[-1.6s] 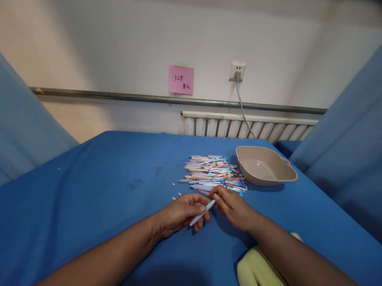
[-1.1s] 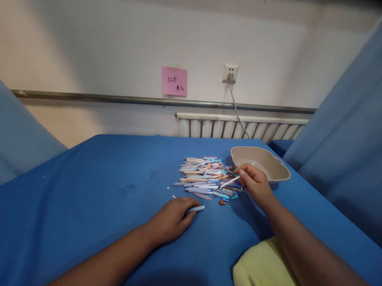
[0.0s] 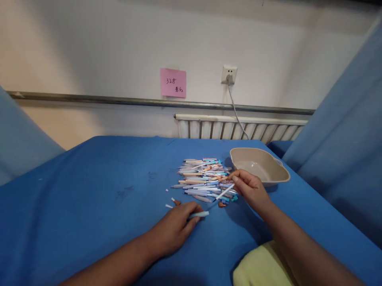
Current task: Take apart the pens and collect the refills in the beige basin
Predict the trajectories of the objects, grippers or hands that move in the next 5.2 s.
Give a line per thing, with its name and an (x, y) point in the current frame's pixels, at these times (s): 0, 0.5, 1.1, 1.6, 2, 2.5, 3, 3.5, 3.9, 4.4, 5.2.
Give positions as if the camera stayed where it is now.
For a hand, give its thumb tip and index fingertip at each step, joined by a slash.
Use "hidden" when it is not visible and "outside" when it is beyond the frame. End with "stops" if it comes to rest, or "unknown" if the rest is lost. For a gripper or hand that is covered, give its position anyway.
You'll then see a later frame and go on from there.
light blue pen barrel: (200, 214) (204, 215) (201, 214) (211, 209) (218, 214) (194, 207) (159, 193) (158, 187) (165, 187) (182, 202) (182, 203)
white pen refill: (223, 194) (224, 183) (224, 182) (225, 180) (226, 177) (224, 182) (221, 183) (223, 187) (223, 185) (218, 191) (216, 194)
left hand: (202, 218)/(205, 219) (202, 218)/(207, 217) (200, 216)/(205, 214) (209, 212)/(213, 209) (216, 214)/(225, 211) (196, 203)/(198, 206) (169, 200)/(166, 203) (165, 192)/(166, 189) (173, 190)/(172, 193) (197, 205)/(194, 207) (198, 208)/(194, 209)
right hand: (231, 178)/(228, 182) (231, 173)/(229, 178) (232, 172)/(230, 176) (234, 171)/(231, 174) (236, 169)/(233, 173) (234, 171)/(230, 175) (229, 181)/(227, 181) (232, 177)/(231, 184) (231, 174)/(230, 183) (225, 182)/(223, 187) (220, 189)/(219, 192)

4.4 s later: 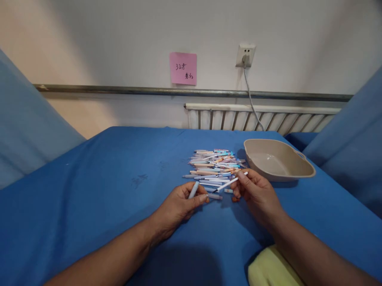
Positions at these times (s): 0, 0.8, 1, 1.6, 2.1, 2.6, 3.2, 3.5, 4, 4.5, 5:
light blue pen barrel: (193, 191) (193, 191) (193, 191) (192, 190) (194, 191) (194, 193) (192, 195) (191, 200) (192, 203) stops
white pen refill: (232, 182) (229, 185) (232, 188) (235, 188) (233, 189) (236, 189) (231, 191) (226, 193) (223, 199) stops
left hand: (209, 195)/(205, 197) (209, 198)/(205, 198) (210, 198)/(205, 198) (208, 194)/(204, 195) (208, 192)/(207, 194) (209, 199)/(208, 197) (208, 199)/(205, 196) (208, 200)/(205, 198) (212, 204)/(207, 206) (213, 205)/(209, 208) (210, 204)/(208, 204)
right hand: (240, 173)/(237, 178) (234, 180)/(233, 183) (227, 187)/(226, 191) (227, 189)/(226, 192) (226, 189)/(225, 192) (228, 189)/(228, 194) (225, 192)/(224, 194) (223, 195)/(223, 195) (221, 197)/(221, 202) (221, 197)/(221, 203) (221, 200)/(221, 200)

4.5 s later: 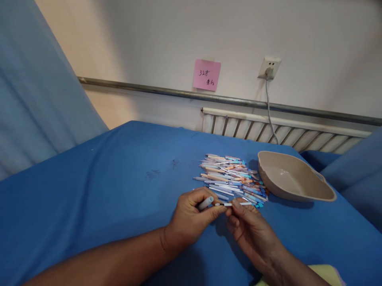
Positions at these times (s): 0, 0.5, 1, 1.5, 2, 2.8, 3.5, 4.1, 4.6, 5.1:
light blue pen barrel: (205, 203) (204, 203) (203, 203) (203, 197) (205, 193) (206, 196) (205, 196) (199, 194) (220, 250) (211, 201)
white pen refill: (235, 204) (238, 204) (238, 203) (245, 199) (249, 203) (248, 204) (246, 203) (246, 195) (254, 192) (250, 191)
left hand: (226, 209)/(221, 211) (223, 208)/(221, 207) (221, 207)/(220, 203) (218, 197)/(224, 196) (218, 196)/(222, 204) (220, 196)/(219, 211) (219, 196)/(217, 212) (214, 186)/(219, 186) (224, 255)/(233, 262) (225, 212)/(222, 215)
right hand: (233, 203)/(233, 208) (234, 206)/(234, 206) (234, 205)/(234, 203) (241, 198)/(241, 199) (239, 201)/(237, 202) (237, 202)/(236, 205) (235, 200)/(235, 203) (241, 192)/(239, 195) (248, 189)/(246, 192) (245, 189)/(243, 194)

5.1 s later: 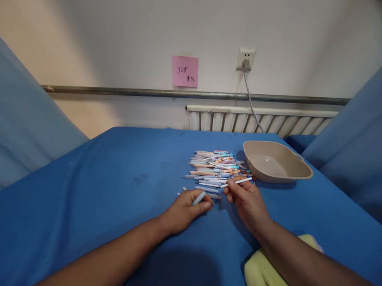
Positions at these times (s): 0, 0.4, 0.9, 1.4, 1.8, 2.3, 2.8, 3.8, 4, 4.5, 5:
light blue pen barrel: (199, 198) (190, 187) (191, 188) (229, 235) (240, 238) (224, 226) (197, 181) (196, 178) stops
white pen refill: (235, 183) (230, 188) (228, 195) (242, 179) (238, 179) (227, 182) (216, 191) stops
left hand: (213, 207)/(212, 210) (203, 188)/(201, 194) (203, 189)/(202, 194) (236, 246)/(243, 236) (240, 243)/(246, 243) (220, 231)/(233, 227) (212, 183)/(212, 181) (212, 182)/(209, 183) (210, 183)/(209, 185) stops
right hand: (230, 181)/(229, 186) (223, 188)/(223, 192) (220, 194)/(219, 198) (234, 176)/(232, 179) (226, 176)/(225, 180) (223, 184)/(220, 187) (220, 192)/(216, 196) (221, 194)/(223, 204) stops

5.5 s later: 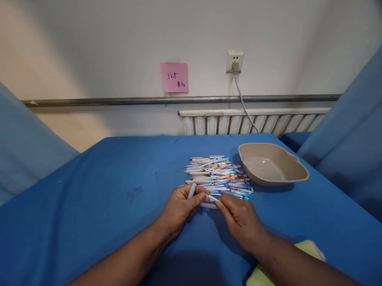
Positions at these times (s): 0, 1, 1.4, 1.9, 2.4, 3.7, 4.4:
light blue pen barrel: (192, 191) (193, 191) (201, 197) (200, 196) (199, 196) (198, 197) (196, 195)
white pen refill: (215, 199) (230, 197) (231, 194) (238, 188) (234, 193) (233, 194) (232, 190)
left hand: (208, 194)/(207, 197) (209, 192)/(207, 191) (216, 198)/(215, 197) (214, 200)/(212, 200) (213, 199)/(212, 201) (211, 195)/(208, 207) (212, 194)/(212, 199)
right hand: (218, 204)/(221, 216) (227, 185)/(220, 193) (233, 181)/(226, 191) (238, 186)/(234, 194) (233, 194)/(229, 195) (224, 193)/(225, 201) (227, 188)/(226, 194)

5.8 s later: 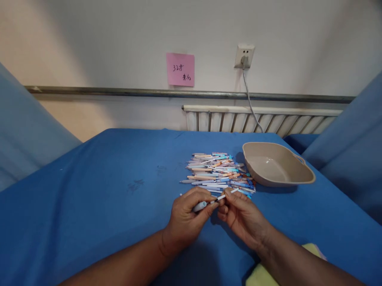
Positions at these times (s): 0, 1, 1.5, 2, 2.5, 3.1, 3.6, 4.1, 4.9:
light blue pen barrel: (200, 207) (190, 200) (191, 198) (193, 195) (195, 193) (207, 201) (214, 204) (210, 214) (207, 219)
white pen refill: (226, 195) (233, 190) (230, 192) (229, 197) (227, 197) (242, 182) (239, 185) (228, 193) (221, 201)
left hand: (216, 205)/(217, 205) (199, 181)/(205, 183) (198, 180)/(205, 180) (197, 178)/(208, 179) (195, 175)/(206, 174) (214, 192)/(220, 203) (220, 200)/(224, 208) (220, 201)/(225, 214) (220, 204)/(226, 210)
right hand: (226, 191)/(227, 199) (230, 186)/(229, 192) (228, 189)/(229, 198) (226, 189)/(224, 203) (226, 188)/(222, 203) (244, 177)/(235, 185) (239, 180)/(233, 186) (222, 193)/(222, 203) (225, 191)/(227, 199)

